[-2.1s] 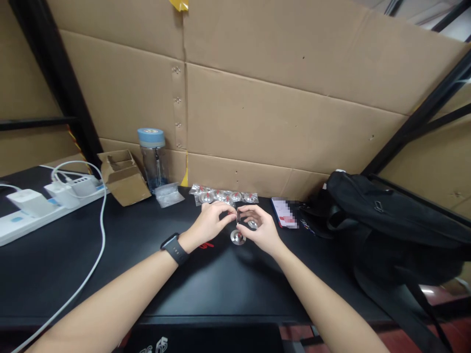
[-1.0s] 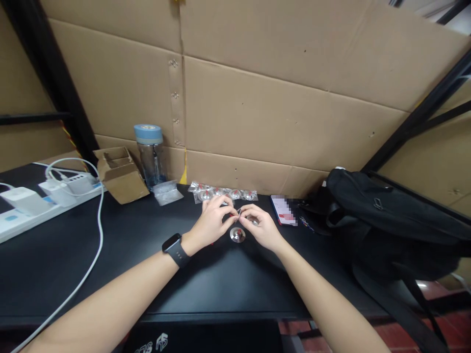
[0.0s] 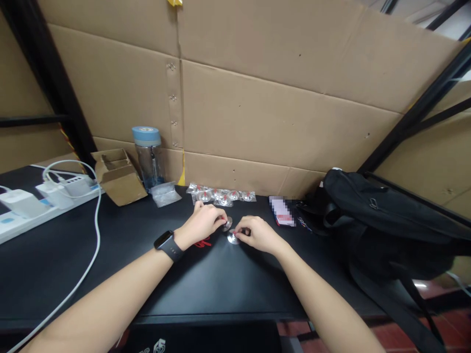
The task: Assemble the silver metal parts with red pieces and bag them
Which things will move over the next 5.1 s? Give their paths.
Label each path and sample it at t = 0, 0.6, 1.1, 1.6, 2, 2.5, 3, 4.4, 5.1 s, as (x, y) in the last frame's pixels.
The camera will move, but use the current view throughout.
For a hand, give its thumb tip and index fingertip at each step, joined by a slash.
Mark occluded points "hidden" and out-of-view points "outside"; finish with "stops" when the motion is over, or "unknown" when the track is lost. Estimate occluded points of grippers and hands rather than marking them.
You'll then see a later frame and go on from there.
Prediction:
silver metal disc: (233, 238) (238, 221) (235, 218) (235, 222) (235, 220) (238, 219) (244, 212) (253, 230) (246, 229)
silver metal disc: (227, 224) (231, 220) (234, 218) (233, 222) (233, 220) (237, 219) (243, 212) (252, 231) (244, 230)
small red loop: hidden hidden (231, 218) (231, 219) (231, 220) (232, 218) (237, 211) (249, 227) (246, 229)
small clear plastic bag: hidden hidden hidden hidden hidden (173, 195) (190, 179) (233, 221) (231, 223)
left hand: (224, 220)/(225, 225) (228, 220)/(226, 221) (231, 218)/(228, 219) (232, 221)/(231, 221) (229, 223)/(229, 220) (169, 197)/(171, 198) (183, 186)/(186, 186) (231, 243)/(239, 238) (229, 246)/(240, 245)
right hand: (238, 236)/(233, 235) (241, 218)/(241, 220) (238, 218)/(240, 217) (237, 220)/(235, 210) (238, 218)/(232, 210) (238, 221)/(236, 208) (245, 215)/(244, 201) (251, 241)/(248, 233) (246, 238)/(244, 233)

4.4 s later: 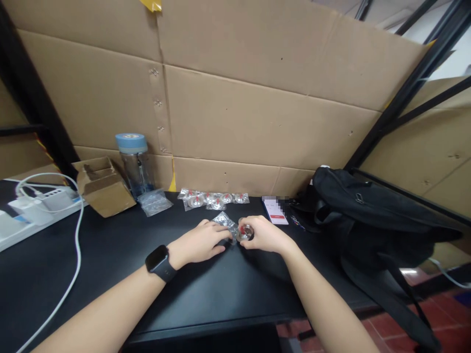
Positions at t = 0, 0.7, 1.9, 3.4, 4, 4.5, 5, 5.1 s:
silver metal disc: (247, 232) (239, 232) (225, 228) (224, 222) (222, 223) (230, 212) (239, 203) (240, 201)
silver metal disc: (246, 233) (238, 233) (224, 229) (224, 223) (221, 224) (229, 213) (238, 203) (239, 201)
small clear plastic bag: (226, 225) (225, 226) (221, 226) (224, 223) (222, 224) (226, 213) (236, 203) (238, 201)
left hand: (225, 247)/(233, 241) (223, 250)/(234, 248) (215, 254)/(230, 248) (212, 224)/(216, 215) (213, 229)/(218, 225) (215, 220)/(216, 219) (202, 237)/(199, 238) (203, 241)/(199, 240)
right hand: (245, 243)/(241, 235) (241, 240)/(238, 236) (232, 227)/(233, 221) (234, 224)/(226, 222) (229, 226)/(225, 226) (235, 214)/(235, 212) unknown

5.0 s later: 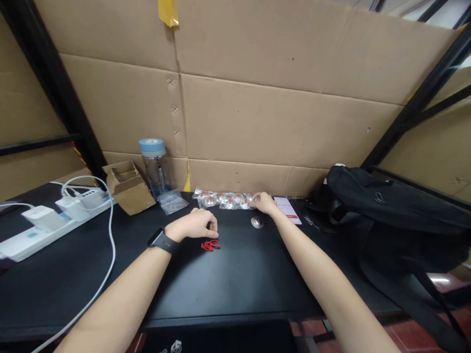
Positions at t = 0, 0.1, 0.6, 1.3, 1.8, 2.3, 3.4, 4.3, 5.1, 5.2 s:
silver metal disc: (257, 222) (257, 222) (256, 221) (240, 215) (239, 215) (237, 212) (242, 231) stops
small red loop: hidden (217, 243) (225, 230) (236, 213) (236, 213) (238, 213) (246, 227) stops
silver metal disc: hidden hidden hidden hidden hidden hidden (256, 223) (257, 222) (240, 213) (239, 213)
left hand: (217, 235)/(215, 236) (218, 238)/(214, 238) (223, 230)/(219, 232) (235, 216)/(234, 213) (235, 215)/(235, 215) (233, 213)/(234, 215) (245, 235)/(246, 230) (226, 234)/(223, 236) (236, 212)/(236, 213) (237, 213)/(237, 214)

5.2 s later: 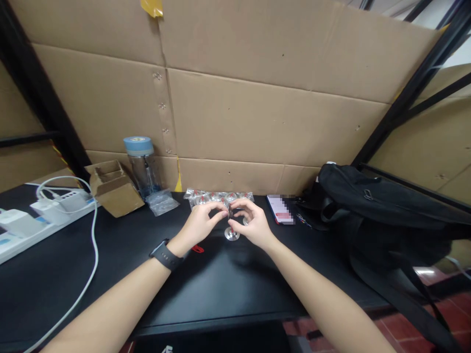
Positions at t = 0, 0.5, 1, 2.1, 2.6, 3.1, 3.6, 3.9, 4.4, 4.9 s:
silver metal disc: (232, 234) (232, 234) (232, 234) (232, 234) (232, 234) (232, 234) (232, 234) (248, 236) (249, 237) (236, 209)
small red loop: (233, 229) (233, 229) (233, 229) (233, 229) (233, 229) (233, 229) (233, 229) (240, 230) (249, 231) (239, 209)
silver metal disc: (230, 213) (228, 213) (230, 209) (229, 212) (226, 211) (227, 214) (230, 226) (233, 235) (231, 231) (225, 209)
small red loop: (227, 212) (227, 210) (232, 210) hidden (228, 212) (229, 215) (235, 225) hidden hidden hidden
left hand: (228, 213)/(228, 214) (225, 212)/(226, 214) (228, 213)/(228, 211) (226, 212)/(226, 213) (223, 213)/(225, 213) (224, 212)/(226, 212) (234, 228)/(237, 223) (229, 231)/(239, 231) (228, 227)/(228, 230) (224, 210)/(223, 212)
right hand: (231, 223)/(233, 209) (228, 223)/(232, 213) (232, 218)/(236, 210) (229, 221)/(234, 213) (228, 223)/(232, 214) (231, 218)/(231, 220) (240, 224)/(240, 226) (253, 233)/(253, 233) (252, 236)/(249, 237) (240, 210)/(239, 211)

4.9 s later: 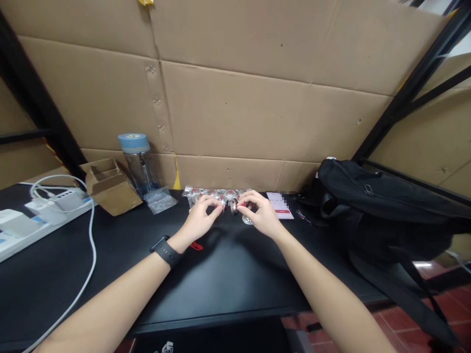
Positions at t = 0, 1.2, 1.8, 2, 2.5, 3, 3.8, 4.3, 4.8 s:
silver metal disc: (234, 206) (228, 215) (233, 212) (239, 204) (244, 207) (244, 222) (233, 227) (230, 220) (230, 220)
silver metal disc: (224, 206) (227, 214) (232, 212) (237, 204) (242, 207) (244, 223) (232, 228) (229, 221) (229, 220)
small red loop: hidden (223, 215) (227, 213) (233, 207) (239, 209) (240, 219) (235, 225) hidden hidden
small clear plastic bag: hidden (169, 201) (171, 199) (201, 201) (205, 212) (224, 219) (224, 220) (227, 225) (228, 224)
left hand: (222, 207)/(222, 209) (169, 202)/(167, 203) (170, 193)/(173, 193) (188, 200)/(192, 201) (197, 215)/(208, 212) (220, 243)/(233, 235) (220, 247)/(236, 241) (218, 242)/(230, 245) (212, 238)/(224, 240)
right hand: (238, 207)/(238, 208) (229, 220)/(228, 204) (232, 218)/(230, 204) (237, 214)/(234, 200) (242, 216)/(236, 202) (243, 232)/(240, 225) (237, 232)/(234, 227) (230, 224)/(230, 216) (231, 223)/(231, 215)

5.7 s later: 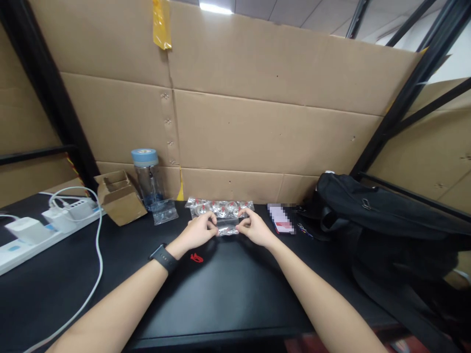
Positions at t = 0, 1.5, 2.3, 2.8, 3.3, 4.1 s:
silver metal disc: (227, 229) (209, 217) (209, 217) (209, 217) hidden hidden
silver metal disc: (227, 229) (208, 217) (208, 217) (208, 217) hidden hidden
small clear plastic bag: (227, 227) (208, 217) (208, 217) (208, 217) hidden hidden
silver metal disc: (248, 231) (248, 231) (249, 231) (243, 230) (229, 223) (225, 220)
small red loop: hidden hidden (196, 258) (200, 256) (223, 223) (225, 220)
left hand: (215, 230)/(217, 226) (203, 215)/(204, 207) (192, 214)/(195, 207) (204, 255)/(204, 255) (224, 226)/(224, 227) (224, 223)/(225, 225)
right hand: (237, 228)/(236, 219) (244, 231)/(242, 222) (250, 237)/(244, 228) (246, 240)/(237, 226) (233, 232)/(232, 219) (227, 232)/(231, 221)

